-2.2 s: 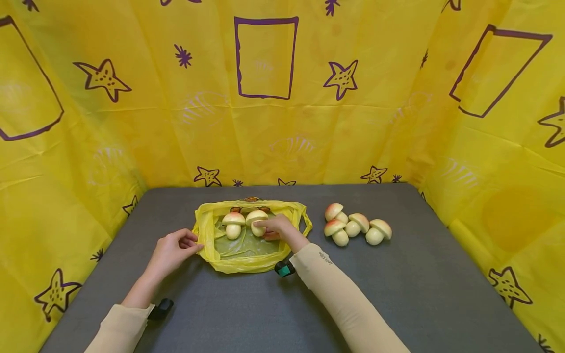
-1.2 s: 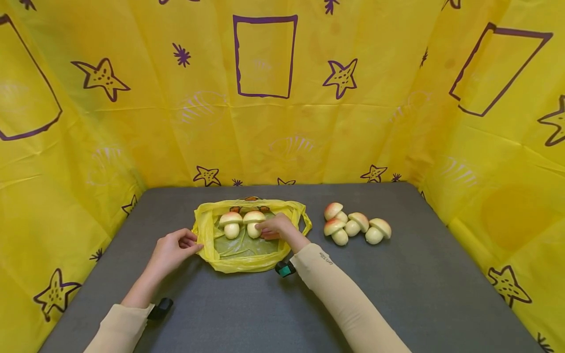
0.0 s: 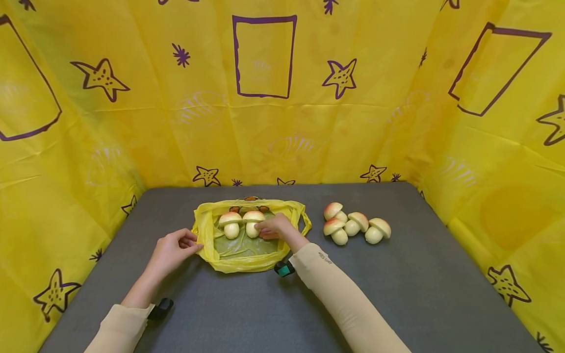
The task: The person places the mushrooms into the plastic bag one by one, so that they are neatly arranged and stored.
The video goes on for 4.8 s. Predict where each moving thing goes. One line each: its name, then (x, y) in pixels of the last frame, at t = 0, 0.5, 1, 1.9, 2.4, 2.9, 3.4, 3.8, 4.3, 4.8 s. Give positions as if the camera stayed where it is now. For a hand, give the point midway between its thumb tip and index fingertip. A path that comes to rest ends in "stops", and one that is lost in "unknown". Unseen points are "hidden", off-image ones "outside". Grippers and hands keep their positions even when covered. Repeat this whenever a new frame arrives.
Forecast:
right hand: (257, 226) (257, 226) (262, 224) (282, 214) (297, 211) (316, 210) (335, 210) (344, 211) (359, 215) (371, 222)

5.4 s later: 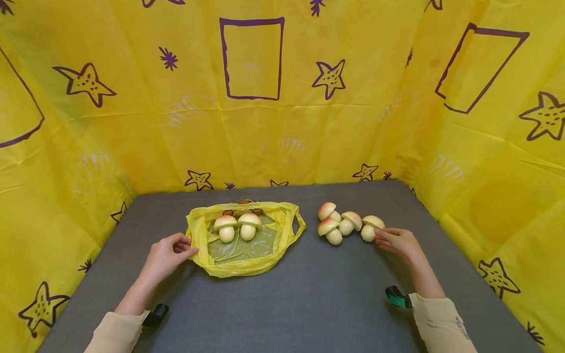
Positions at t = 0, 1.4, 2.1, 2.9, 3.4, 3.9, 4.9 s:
cream toy mushroom with reddish cap: (372, 227) (372, 226) (374, 228) (383, 225) (382, 222) (380, 220) (356, 214)
right hand: (376, 233) (373, 233) (373, 233) (378, 230) (379, 227) (376, 223) (352, 217)

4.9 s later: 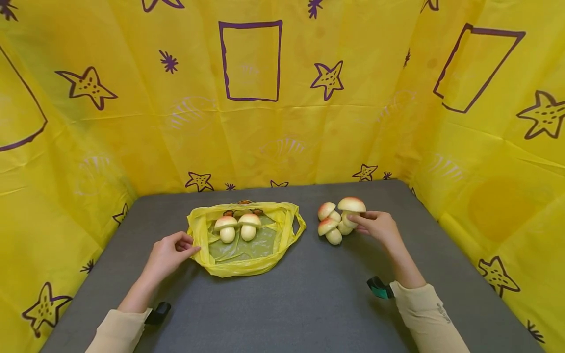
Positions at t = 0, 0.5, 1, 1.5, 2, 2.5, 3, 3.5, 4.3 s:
cream toy mushroom with reddish cap: (350, 211) (334, 211) (319, 212) (302, 214) (290, 215) (281, 214) (274, 216) (272, 218) (273, 222)
right hand: (352, 217) (335, 217) (318, 218) (301, 221) (287, 221) (280, 220) (272, 222) (270, 224) (271, 230)

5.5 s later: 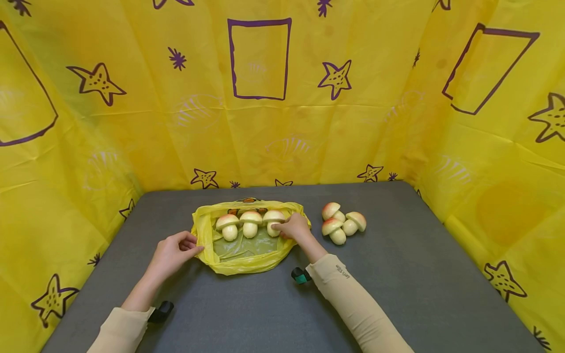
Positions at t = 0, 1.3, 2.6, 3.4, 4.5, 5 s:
right hand: (273, 231) (283, 219) (318, 212) (338, 214) (343, 229) (339, 234)

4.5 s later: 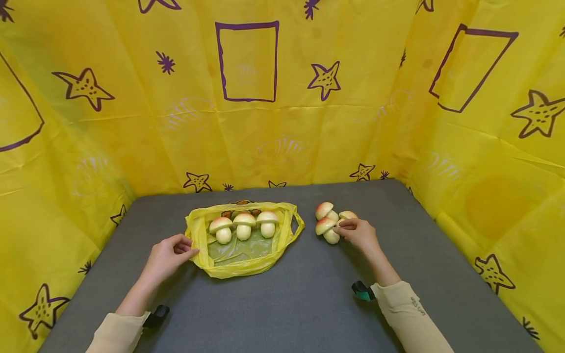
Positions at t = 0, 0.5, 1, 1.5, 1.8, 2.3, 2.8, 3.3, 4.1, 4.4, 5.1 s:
cream toy mushroom with reddish cap: (328, 230) (326, 230) (323, 232) (320, 232) (318, 232) (318, 232) (319, 232) (318, 230) (306, 225) (299, 224) (280, 224)
right hand: (336, 228) (332, 233) (326, 238) (320, 239) (318, 240) (317, 240) (319, 240) (318, 237) (307, 232) (299, 232) (279, 231)

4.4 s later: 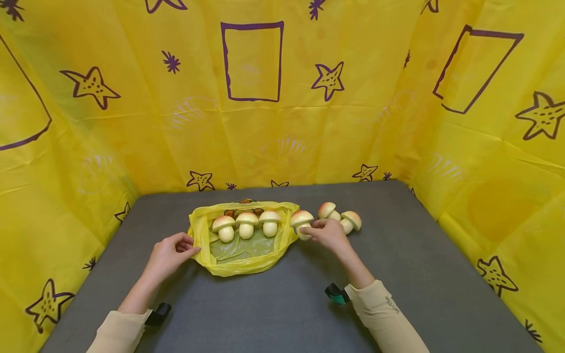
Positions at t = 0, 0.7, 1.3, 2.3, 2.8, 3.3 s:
cream toy mushroom with reddish cap: (302, 224) (282, 223) (266, 223) (243, 230) (238, 232) (231, 236)
right hand: (302, 231) (281, 230) (263, 231) (242, 241) (235, 242) (231, 246)

